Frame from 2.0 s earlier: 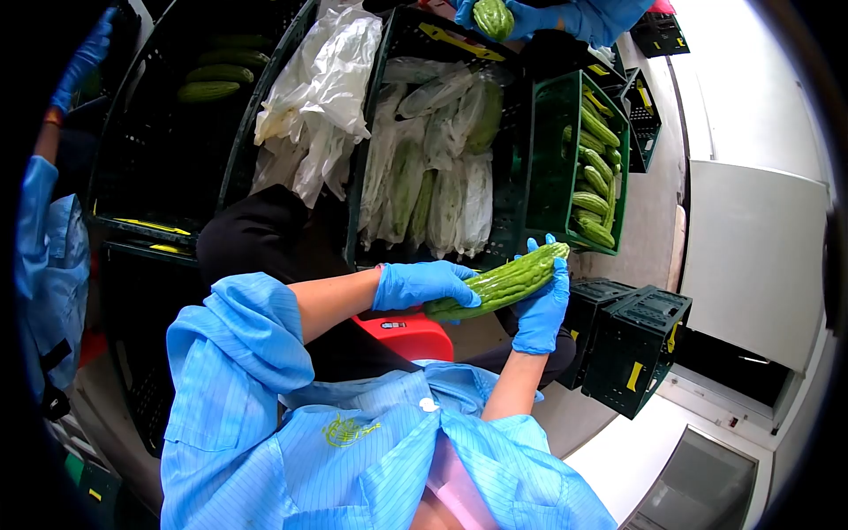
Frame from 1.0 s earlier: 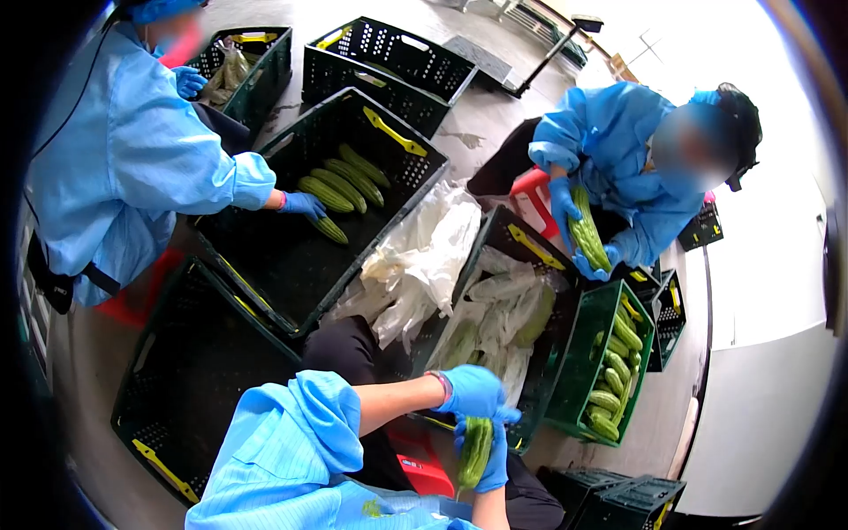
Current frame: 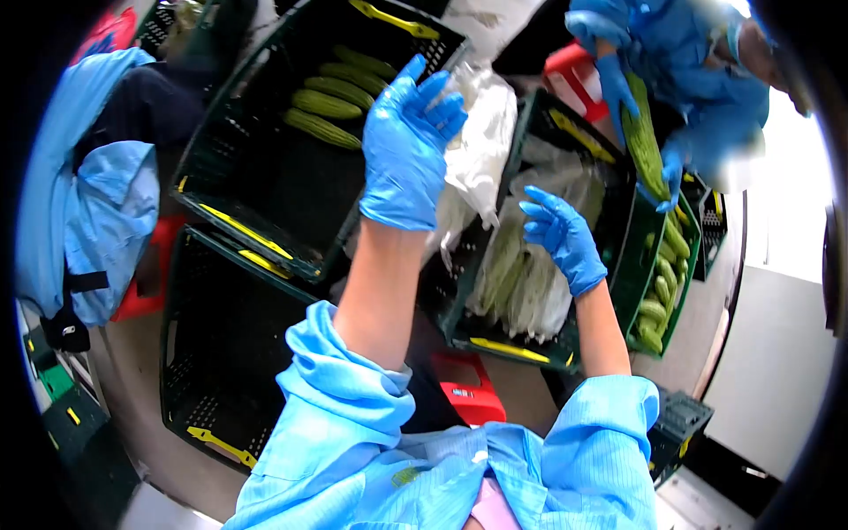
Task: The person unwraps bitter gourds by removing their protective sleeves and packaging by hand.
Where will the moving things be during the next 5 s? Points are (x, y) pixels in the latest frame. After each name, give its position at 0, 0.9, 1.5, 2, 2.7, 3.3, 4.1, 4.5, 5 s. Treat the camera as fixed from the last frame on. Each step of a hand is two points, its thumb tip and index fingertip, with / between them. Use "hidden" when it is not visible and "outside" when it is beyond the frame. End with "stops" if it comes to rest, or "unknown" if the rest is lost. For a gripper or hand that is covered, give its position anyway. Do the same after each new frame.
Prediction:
long green bitter gourd with stem: hidden (503, 248) (538, 320) (582, 333) (598, 333) (584, 319) (576, 290) (582, 288) (573, 284)
white protective sleeve: hidden (503, 248) (538, 320) (579, 335) (595, 334) (581, 320) (573, 292) (580, 292) (571, 288)
left hand: (407, 78)/(421, 62) (502, 88)/(521, 80) (543, 125)/(563, 124) (626, 349)/(623, 314) (621, 362)/(620, 322) (609, 336)/(603, 300) (614, 294)/(597, 261) (620, 288)/(602, 254) (609, 282)/(592, 251)
right hand: (554, 198)/(532, 192) (478, 270)/(497, 271) (562, 340)/(518, 327) (547, 378)/(551, 343) (527, 352)/(532, 349) (513, 324)/(522, 317) (511, 317)/(517, 315) (517, 324)/(521, 323) (522, 332)/(522, 332)

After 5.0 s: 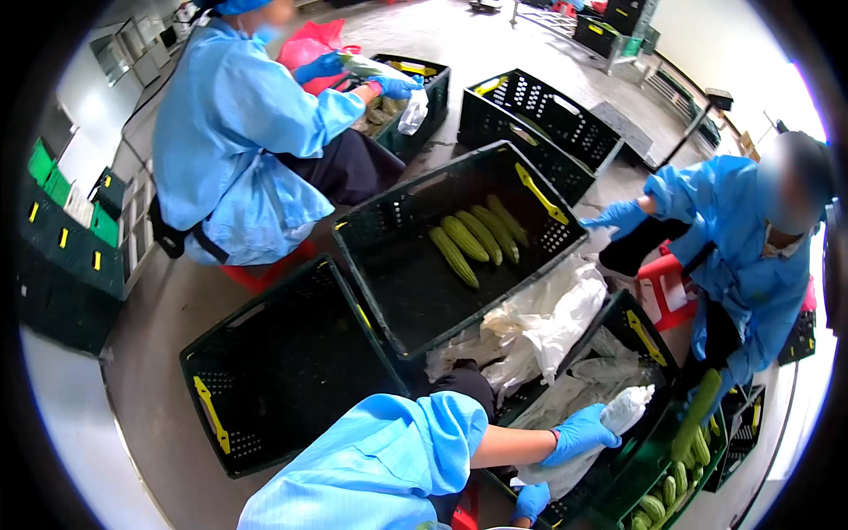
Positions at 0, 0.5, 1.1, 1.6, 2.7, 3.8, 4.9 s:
long green bitter gourd with stem: (590, 437) (589, 436) (596, 428) (599, 448) (571, 465) (556, 479) (563, 472)
white protective sleeve: (587, 440) (586, 438) (595, 430) (600, 448) (574, 467) (562, 483) (567, 476)
left hand: (617, 440)/(613, 418) (620, 440)/(615, 419) (618, 442)/(616, 417) (613, 473)/(623, 446) (559, 494)/(592, 470) (538, 503)/(562, 490) (551, 497)/(573, 479)
right hand: (529, 482)/(528, 483) (530, 480)/(531, 482) (567, 483)/(552, 477) (646, 481)/(650, 475) (627, 494)/(620, 490) (660, 506)/(660, 503) (624, 507)/(627, 503)

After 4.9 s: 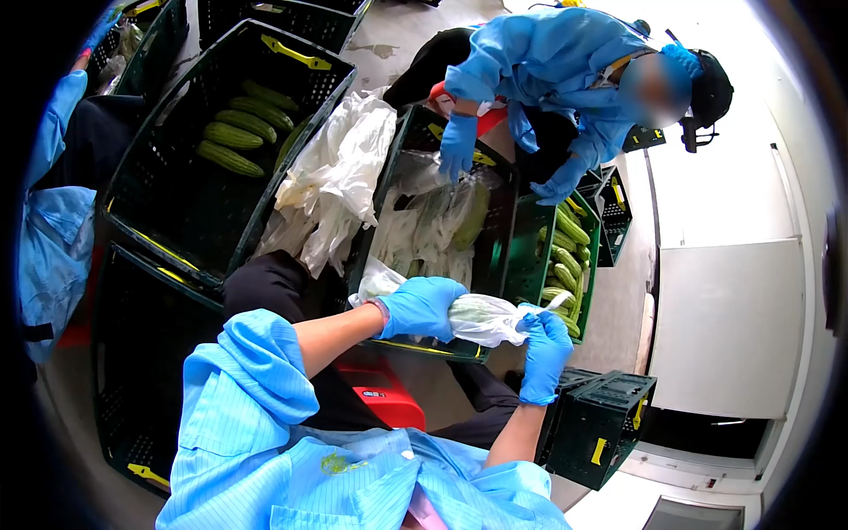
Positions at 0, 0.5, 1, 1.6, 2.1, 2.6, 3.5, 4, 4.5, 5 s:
long green bitter gourd with stem: (441, 307) (434, 302) (434, 294) (428, 304) (431, 315) (431, 317) (422, 331) (444, 349) (497, 356) (553, 364)
white protective sleeve: (448, 309) (441, 303) (440, 295) (434, 305) (438, 317) (437, 319) (428, 333) (456, 353) (507, 361) (559, 366)
left hand: (448, 339)/(458, 309) (461, 322)/(460, 298) (463, 314)/(456, 286) (460, 326)/(461, 296) (460, 337)/(458, 312) (454, 339)/(460, 314) (435, 348)/(443, 336) (454, 385)/(479, 359) (455, 371)/(495, 330) (450, 334)/(469, 332)
right hand: (531, 313)/(531, 308) (496, 335)/(500, 327) (508, 346)/(534, 322) (478, 345)/(482, 331) (505, 341)/(505, 334) (490, 349)/(482, 352) (478, 356)/(481, 356) (512, 367)/(514, 377) (564, 370)/(571, 365) (664, 379)/(659, 375)

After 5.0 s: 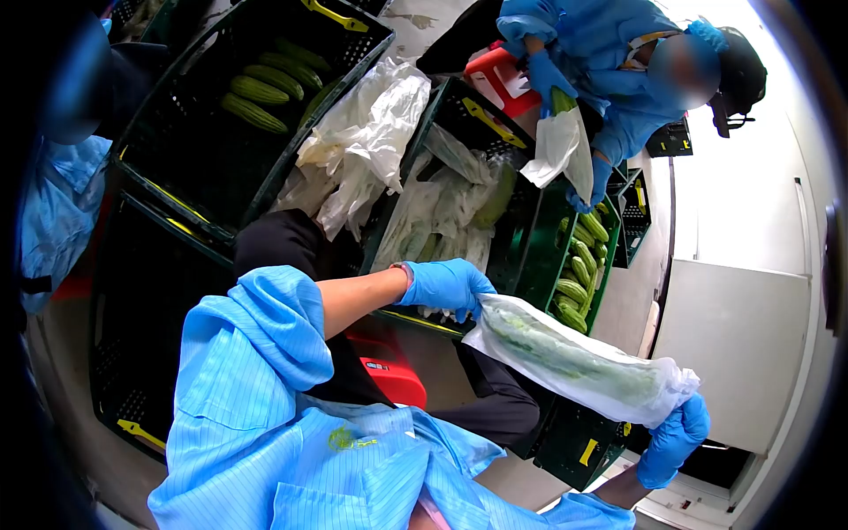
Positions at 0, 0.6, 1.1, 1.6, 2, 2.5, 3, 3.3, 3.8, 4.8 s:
long green bitter gourd with stem: (570, 358) (570, 373) (477, 281) (476, 238) (452, 191) (432, 199) (441, 211) (431, 221) (429, 210) (459, 215)
white protective sleeve: (575, 360) (573, 375) (479, 281) (479, 240) (456, 193) (432, 199) (441, 211) (431, 221) (429, 210) (459, 215)
left hand: (467, 313)/(486, 314) (511, 353)/(493, 393) (451, 211)/(476, 224) (487, 201)/(477, 191) (480, 196)/(461, 159) (408, 138)/(416, 130) (406, 172)/(430, 148) (376, 186)/(433, 160) (331, 151)/(379, 131) (420, 160)/(449, 148)
right hand: (677, 389)/(671, 384) (638, 402)/(645, 394) (501, 380)/(509, 378) (488, 333)/(505, 313) (449, 281)/(453, 256) (470, 286)/(464, 269) (474, 277)/(464, 245) (459, 300)/(454, 265) (473, 291)/(470, 268) (484, 274)/(475, 253)

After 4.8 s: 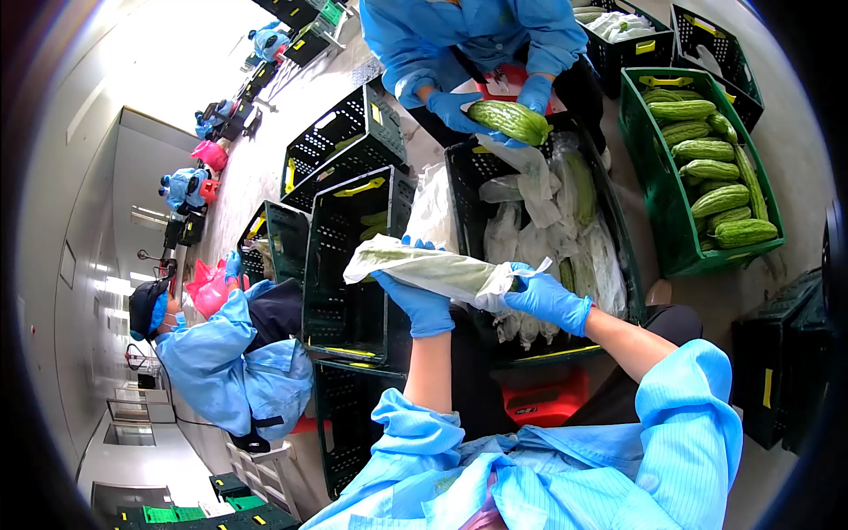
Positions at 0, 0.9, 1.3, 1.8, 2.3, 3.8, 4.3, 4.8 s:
long green bitter gourd with stem: (437, 272) (470, 263) (447, 268) (417, 295) (449, 329) (450, 354) (520, 245) (502, 263)
white protective sleeve: (437, 272) (470, 262) (465, 261) (447, 269) (462, 280) (244, 308) (282, 245) (354, 227)
left hand: (372, 269)/(400, 239) (402, 253)/(437, 231) (385, 263)/(417, 234) (286, 300)/(322, 215) (257, 409)/(325, 282) (102, 369)/(100, 327) (161, 228)/(172, 202) (289, 157)/(274, 145)
right hand: (499, 296)/(495, 281) (512, 281)/(510, 252) (512, 316)/(503, 294) (518, 337)/(485, 311) (527, 351)/(492, 307) (492, 368)/(486, 374) (542, 267)/(523, 286) (530, 289)/(512, 305)

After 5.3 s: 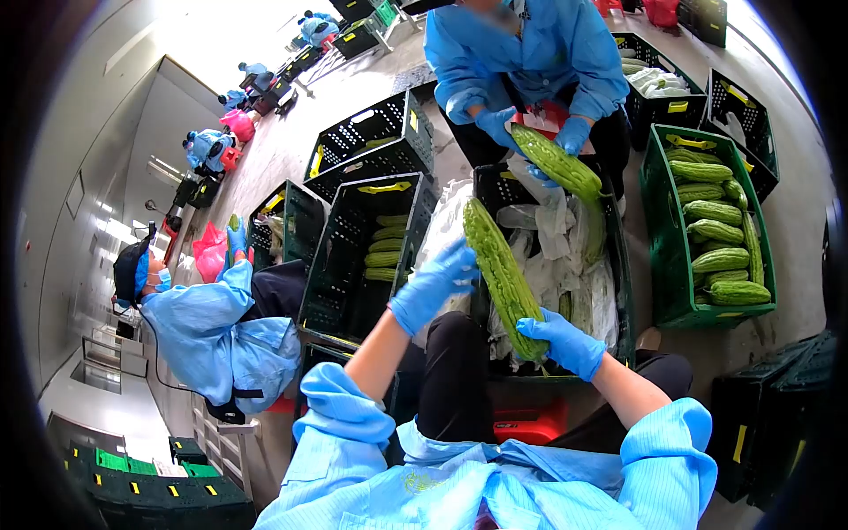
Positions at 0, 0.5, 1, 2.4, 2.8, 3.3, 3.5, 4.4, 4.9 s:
long green bitter gourd with stem: (505, 280) (486, 291) (498, 289) (499, 290) (521, 296) (529, 306) (529, 306) (521, 309) (525, 350)
left hand: (466, 255)/(474, 244) (470, 268)/(491, 260) (486, 273)/(490, 264) (502, 284)/(492, 255) (522, 301)/(505, 266) (524, 296)/(527, 279) (524, 291)/(530, 277) (517, 293)/(529, 299) (522, 337)/(537, 349)
right hand: (521, 322)/(509, 320) (518, 313)/(510, 327) (522, 318)/(524, 304) (525, 331)/(517, 314) (541, 339)/(539, 319) (537, 355)/(539, 329) (533, 357)/(535, 330) (573, 335)/(566, 320) (535, 358)/(551, 358)

